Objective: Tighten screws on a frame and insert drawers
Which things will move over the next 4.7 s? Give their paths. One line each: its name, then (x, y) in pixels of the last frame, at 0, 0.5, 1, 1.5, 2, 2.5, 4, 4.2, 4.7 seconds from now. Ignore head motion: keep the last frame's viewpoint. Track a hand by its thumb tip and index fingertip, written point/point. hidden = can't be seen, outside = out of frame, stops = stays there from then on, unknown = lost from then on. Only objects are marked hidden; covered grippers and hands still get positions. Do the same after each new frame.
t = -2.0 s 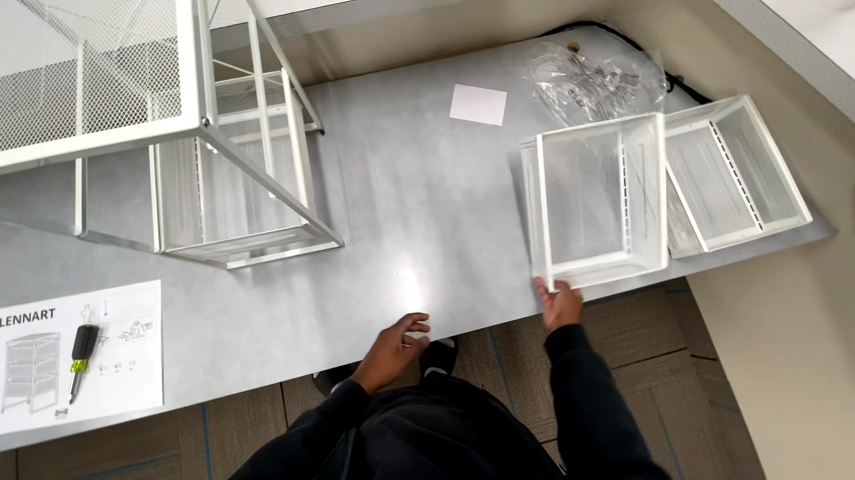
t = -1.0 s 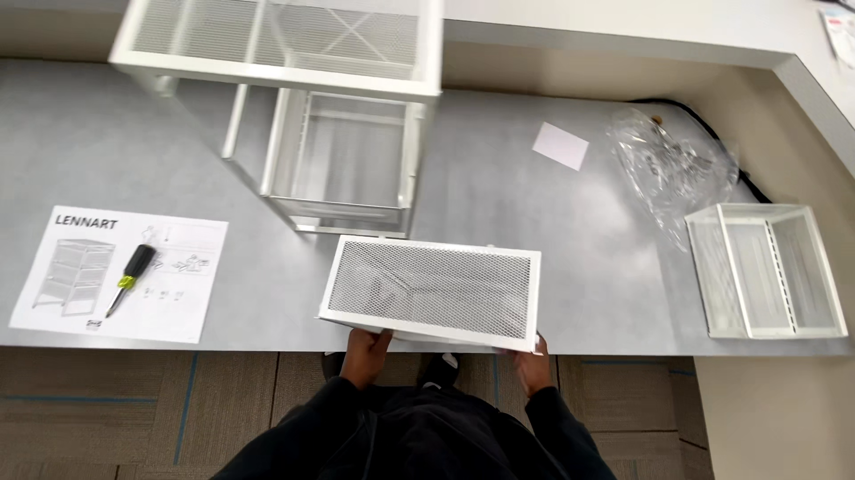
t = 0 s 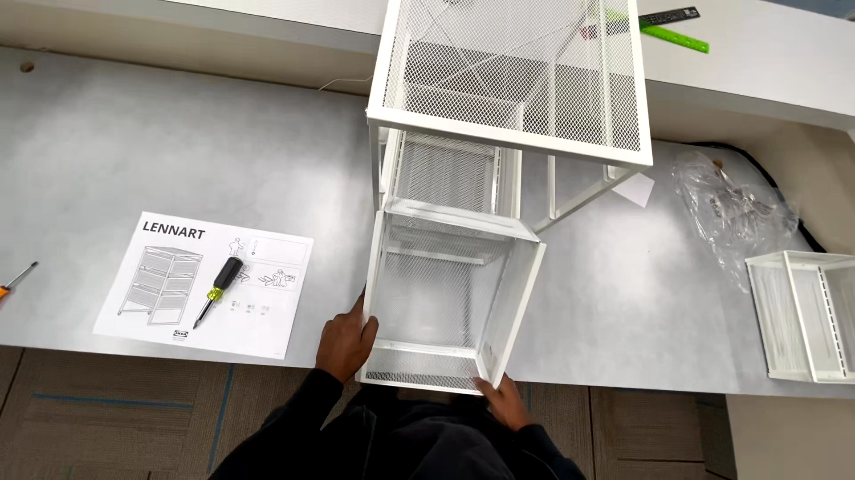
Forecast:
white mesh drawer: (444, 296) (447, 288) (445, 292) (446, 290) (460, 265) (471, 171) (453, 153) stops
left hand: (371, 320)/(369, 286) (369, 305)/(368, 266) (368, 307)/(370, 268) (373, 304)/(372, 275) (373, 286)/(376, 275) (395, 231)/(378, 197) (586, 351)/(590, 325) (617, 350)/(618, 331) (623, 351)/(622, 343)
right hand: (476, 377)/(476, 363) (477, 374)/(475, 366) (485, 383)/(480, 379) (492, 383)/(484, 379) (541, 367)/(507, 380) (537, 244)/(528, 229) (700, 402)/(677, 389) (742, 396)/(728, 389) (789, 379)/(761, 382)

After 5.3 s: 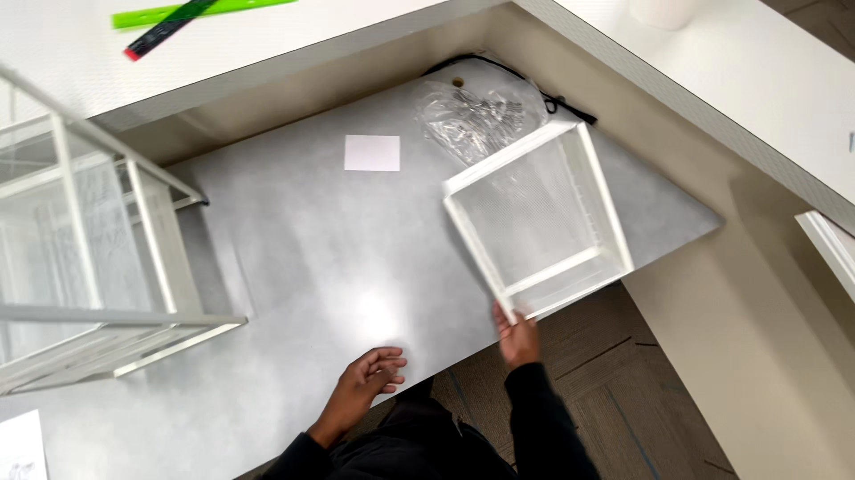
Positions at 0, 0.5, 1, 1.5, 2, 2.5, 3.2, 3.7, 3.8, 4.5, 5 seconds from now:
white mesh drawer: (538, 220) (331, 319) (199, 410) (154, 394) (128, 390) (108, 394) (64, 424) outside outside outside outside
left hand: (393, 366)/(403, 354) (311, 392)/(319, 389) outside outside outside outside outside outside outside outside outside
right hand: (512, 308)/(506, 302) (355, 368)/(361, 371) (329, 401)/(356, 416) (295, 440)/(305, 428) (288, 443)/(307, 444) (282, 450)/(293, 413) (271, 462)/(279, 410) (214, 443)/(229, 430) (163, 412)/(192, 371) (119, 270)/(144, 249) (120, 266)/(168, 249)

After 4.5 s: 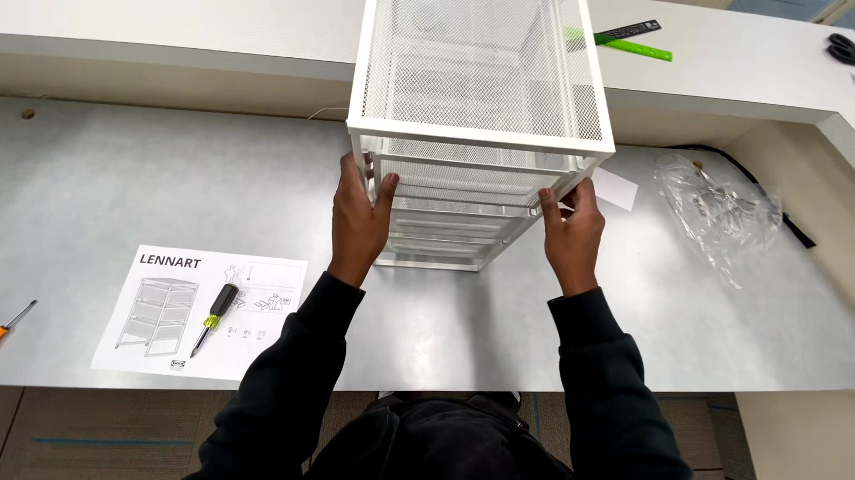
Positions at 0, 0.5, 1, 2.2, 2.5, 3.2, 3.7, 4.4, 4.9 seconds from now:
white mesh drawer: (470, 133) (475, 135) (464, 156) stops
left hand: (397, 171)/(368, 150) (388, 186)/(374, 172) (406, 253)/(374, 220) (440, 449)/(426, 415) (376, 454)/(365, 415) (311, 416)/(290, 380) (445, 409)/(416, 365) (307, 452)/(287, 411) (341, 443)/(322, 401)
right hand: (545, 190)/(560, 184) (556, 188)/(564, 191) (555, 220)/(545, 215) (555, 411)/(533, 392) (610, 408)/(584, 371) (633, 372)/(614, 330) (459, 443)/(435, 386) (603, 408)/(570, 362) (588, 414)/(556, 369)

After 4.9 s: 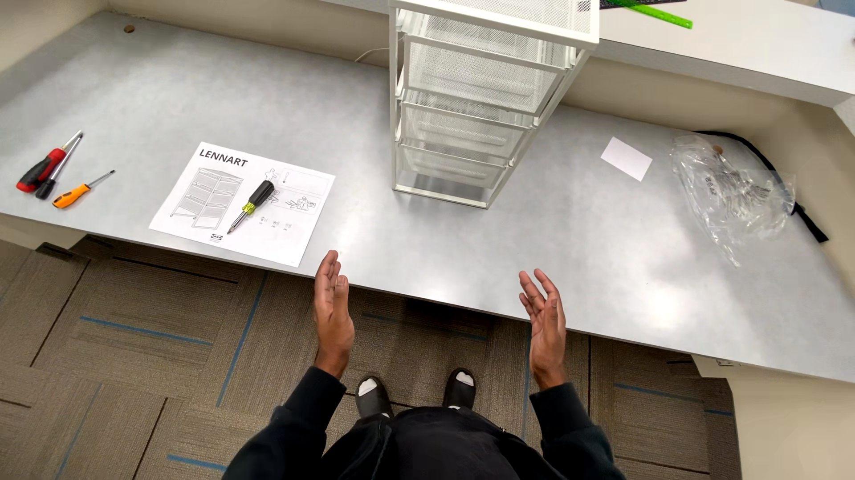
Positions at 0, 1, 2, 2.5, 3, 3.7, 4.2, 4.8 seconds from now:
white mesh drawer: (468, 117) (468, 117) (468, 117) (468, 117) (468, 117) (468, 117) (468, 117) (515, 97)
white mesh drawer: (454, 160) (454, 160) (444, 181) (442, 229) (465, 266) (535, 293) (603, 313) (776, 324)
left hand: (340, 279)/(331, 254) (433, 232)/(418, 223) (395, 196)/(392, 199) (382, 297)/(385, 296) (403, 329)/(409, 309) (475, 285)/(478, 289) (442, 194)/(443, 176) (437, 129)/(402, 149)
right hand: (555, 300)/(537, 273) (563, 310)/(545, 293) (506, 316)/(517, 306) (449, 297)/(445, 304) (456, 352)/(455, 352) (497, 389)/(504, 386) (561, 402)/(568, 401) (716, 393)/(700, 385)

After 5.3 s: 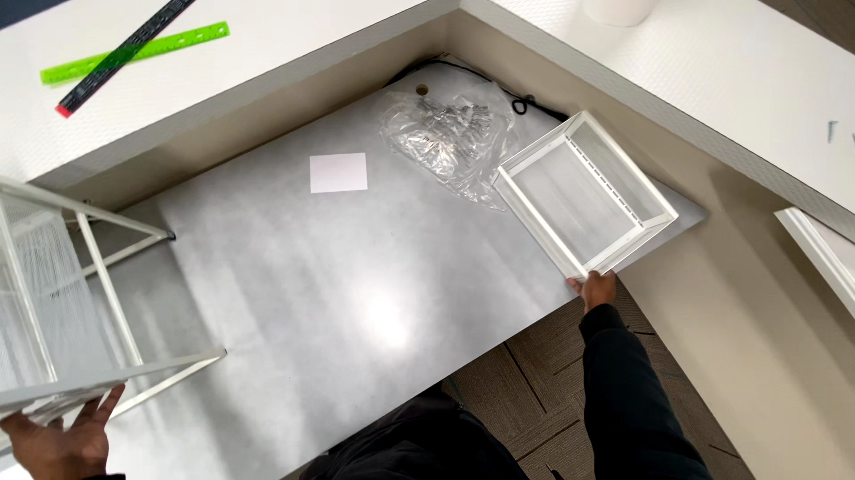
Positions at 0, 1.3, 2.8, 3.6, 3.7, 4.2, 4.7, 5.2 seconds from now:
white mesh drawer: (47, 333) outside (450, 293) (485, 243) (489, 242) (483, 242) stops
left hand: outside/(27, 393) outside outside outside outside outside outside outside
right hand: (590, 274)/(610, 271) (340, 437)/(344, 405) (486, 350)/(484, 348) (499, 314)/(511, 308) (500, 313)/(512, 309) (494, 304)/(498, 309) (402, 354)/(402, 355) (294, 417)/(285, 419)

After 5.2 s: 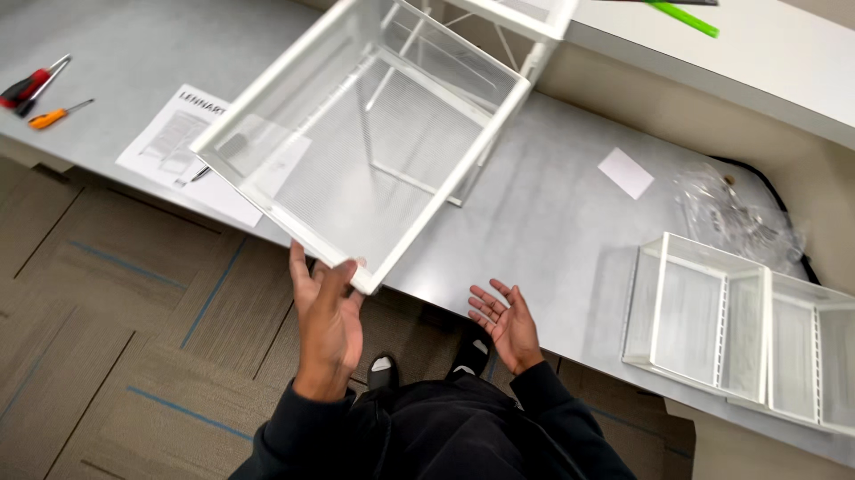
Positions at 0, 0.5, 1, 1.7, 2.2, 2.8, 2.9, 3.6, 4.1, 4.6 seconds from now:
white mesh drawer: (363, 133) (407, 253) (516, 315) (579, 295) (604, 277) (597, 271) stops
white metal drawer frame with mesh top: (461, 67) (461, 67) (461, 67) (461, 67) (461, 67) (461, 67) (461, 67) (446, 57) (405, 69) (399, 84)
left hand: (356, 262)/(298, 242) (287, 333)/(293, 278) (411, 277)/(431, 243) (455, 296)/(457, 285) (425, 285)/(427, 276) (385, 219)/(391, 209) (373, 202)/(378, 193) (339, 164)/(328, 138) (391, 206)/(400, 191) (377, 225)/(381, 231)
right hand: (517, 286)/(491, 283) (599, 300)/(538, 259) (546, 407)/(530, 412) (532, 356)/(532, 353) (553, 340)/(554, 339) (532, 329)/(519, 334) (502, 307)/(490, 305) (479, 137)/(482, 126) (370, 172)/(370, 170) (519, 57)/(539, 36)

